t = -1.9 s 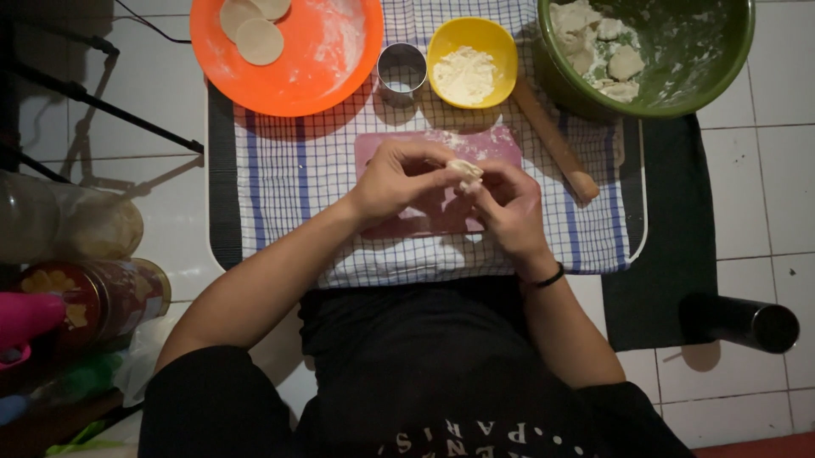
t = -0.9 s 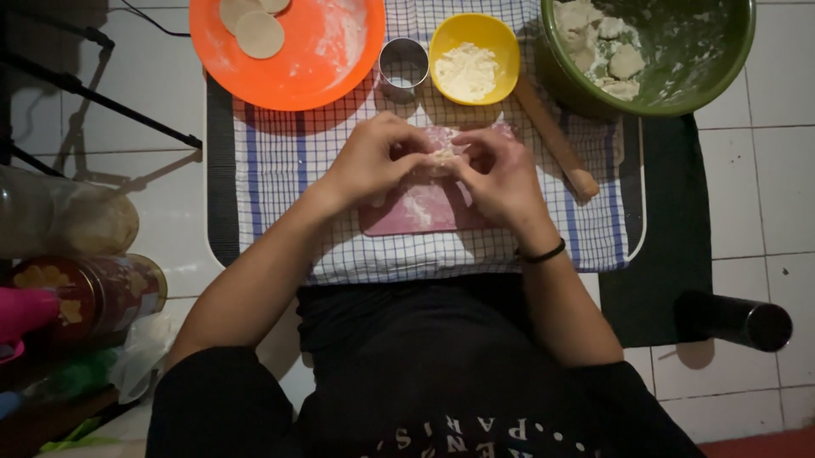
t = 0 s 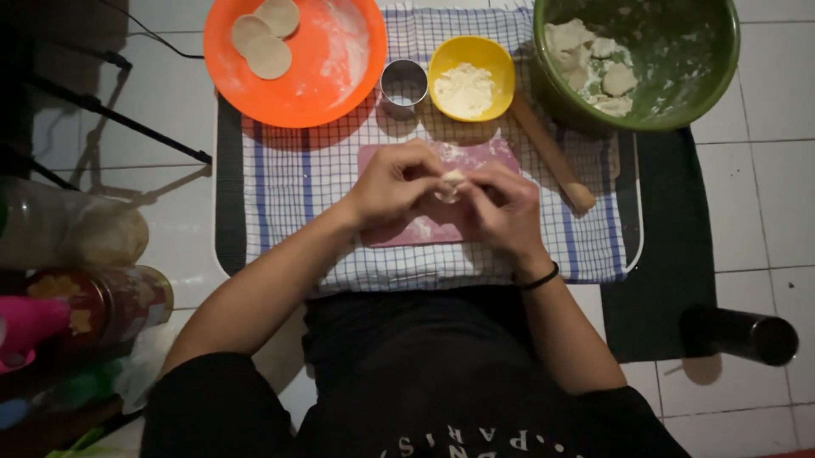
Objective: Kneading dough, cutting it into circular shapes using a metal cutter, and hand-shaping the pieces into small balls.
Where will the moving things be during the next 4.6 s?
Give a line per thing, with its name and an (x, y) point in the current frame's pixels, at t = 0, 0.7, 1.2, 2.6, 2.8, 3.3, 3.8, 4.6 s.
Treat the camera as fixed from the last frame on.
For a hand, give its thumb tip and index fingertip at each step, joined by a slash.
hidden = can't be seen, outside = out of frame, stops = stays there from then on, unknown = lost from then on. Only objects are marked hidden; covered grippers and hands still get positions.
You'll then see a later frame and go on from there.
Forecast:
small piece of pale dough: (452, 182) (464, 177) (455, 165) (462, 166) (463, 164) (462, 159) (454, 161) (453, 165)
left hand: (448, 190)/(445, 183) (456, 175)/(458, 169) (453, 151)/(461, 138) (462, 169)/(465, 152) (461, 179)/(465, 152) (461, 169)/(460, 154) (459, 169)/(465, 143) (459, 165)/(461, 150)
right hand: (458, 185)/(460, 185) (457, 182)/(462, 174) (457, 179)/(478, 138) (444, 184)/(472, 130) (448, 183)/(469, 133) (442, 182)/(461, 138) (457, 174)/(463, 165) (453, 173)/(459, 165)

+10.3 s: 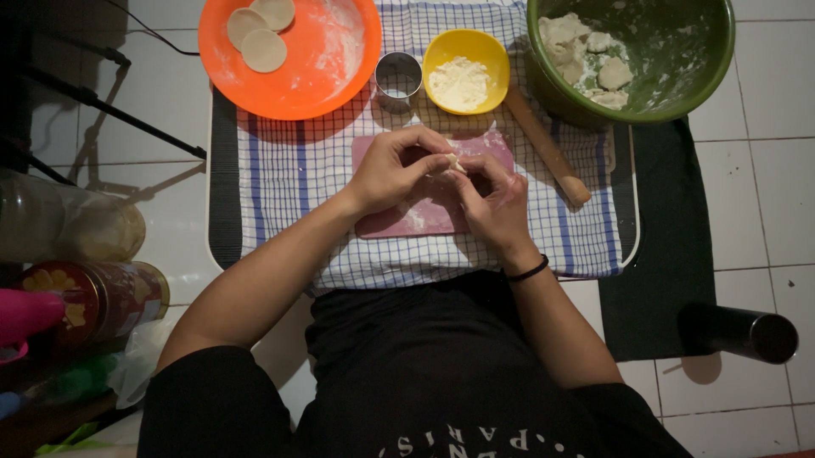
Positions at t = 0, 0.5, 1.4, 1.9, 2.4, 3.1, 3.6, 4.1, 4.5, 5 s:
small piece of pale dough: (452, 164) (452, 165) (452, 165) (452, 165) (453, 164) (453, 168) (451, 172) (446, 181) (452, 163) (447, 182)
left hand: (452, 165)/(449, 158) (452, 162)/(449, 156) (451, 162)/(448, 155) (451, 161)/(448, 156) (452, 163)/(449, 157) (453, 166)/(450, 160) (457, 168)/(458, 154) (449, 173)/(448, 167) (445, 148)/(446, 142) (454, 188)/(452, 178)
right hand: (443, 172)/(451, 164) (442, 172)/(449, 166) (443, 173)/(451, 165) (441, 173)/(451, 165) (441, 173)/(450, 166) (441, 174)/(448, 167) (447, 176)/(449, 179) (445, 179)/(448, 181) (440, 175)/(447, 159) (446, 190)/(453, 193)

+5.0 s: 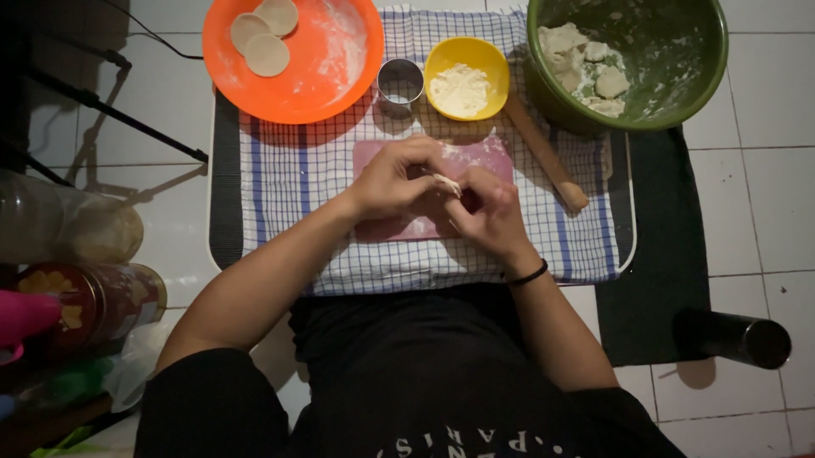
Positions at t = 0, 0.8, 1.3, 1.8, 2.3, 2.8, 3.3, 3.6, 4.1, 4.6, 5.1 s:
small piece of pale dough: (447, 184) (450, 185) (451, 168) (446, 177) (470, 162) (485, 165) (486, 155) stops
left hand: (454, 190)/(452, 180) (452, 184)/(456, 171) (451, 154)/(453, 146) (449, 163)/(453, 153) (457, 160)/(467, 145) (436, 132)/(447, 139) (448, 151)/(457, 125) (444, 150)/(456, 115) (450, 168)/(449, 156) (448, 164)/(445, 156) (440, 141)/(450, 150)
right hand: (446, 193)/(453, 196) (440, 190)/(444, 197) (434, 182)/(443, 184) (447, 177)/(450, 192) (460, 166)/(454, 158) (482, 159)/(469, 164) (471, 160)/(498, 111) (474, 161)/(502, 115) (471, 164)/(496, 119) (469, 165)/(492, 121) (468, 163)/(486, 123)

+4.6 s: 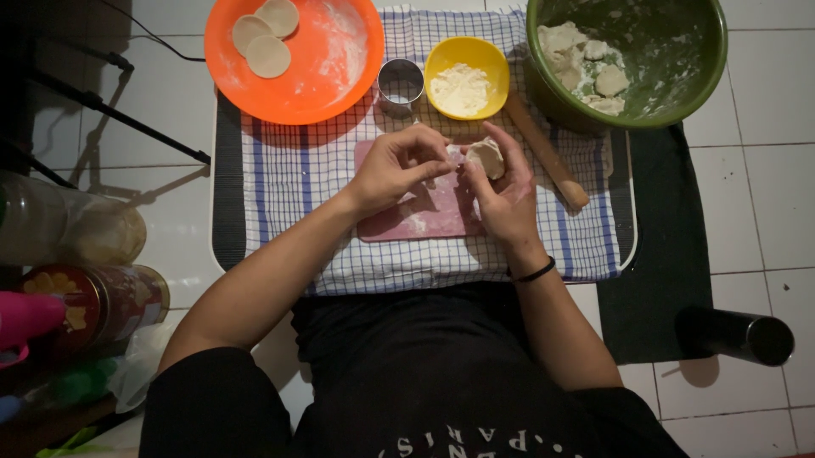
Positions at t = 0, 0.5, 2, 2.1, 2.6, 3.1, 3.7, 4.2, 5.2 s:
small piece of pale dough: (485, 158) (485, 158) (473, 160) (474, 160) (476, 162) (482, 158) (454, 177) (439, 151) (440, 152)
left hand: (448, 165)/(445, 157) (440, 142)/(450, 152) (457, 181)/(458, 173) (457, 182)/(456, 172) (461, 182)/(454, 172) (442, 146)/(445, 153) (461, 190)/(462, 159) (444, 156)/(442, 144) (444, 155)/(438, 145)
right hand: (469, 166)/(492, 122) (468, 164)/(486, 124) (442, 173)/(481, 119) (440, 173)/(481, 119) (442, 171)/(474, 122) (465, 160)/(493, 117) (434, 182)/(466, 115) (470, 169)/(463, 182) (620, 62)/(627, 72)

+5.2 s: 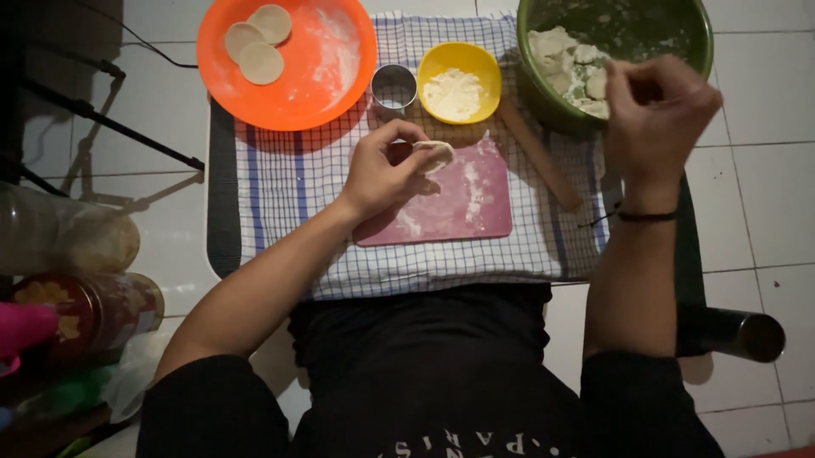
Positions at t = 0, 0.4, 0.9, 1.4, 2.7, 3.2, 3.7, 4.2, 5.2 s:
small piece of pale dough: (434, 155) (438, 158) (440, 166) (444, 180) (445, 175) (455, 178) hidden hidden hidden
left hand: (438, 158)/(431, 148) (438, 163)/(434, 151) (443, 165)/(441, 159) (445, 178)/(440, 165) (438, 165)/(438, 169) (435, 156)/(419, 169) (430, 142)/(425, 167) (435, 145)/(425, 170) (444, 164)/(435, 161)
right hand: (609, 65)/(616, 74) (627, 76)/(617, 67) (596, 78)/(598, 86) (483, 161)/(439, 155) (466, 168)/(448, 159) (458, 173)/(447, 163) (472, 169)/(452, 218) (504, 161)/(488, 216) (518, 168)/(488, 217)

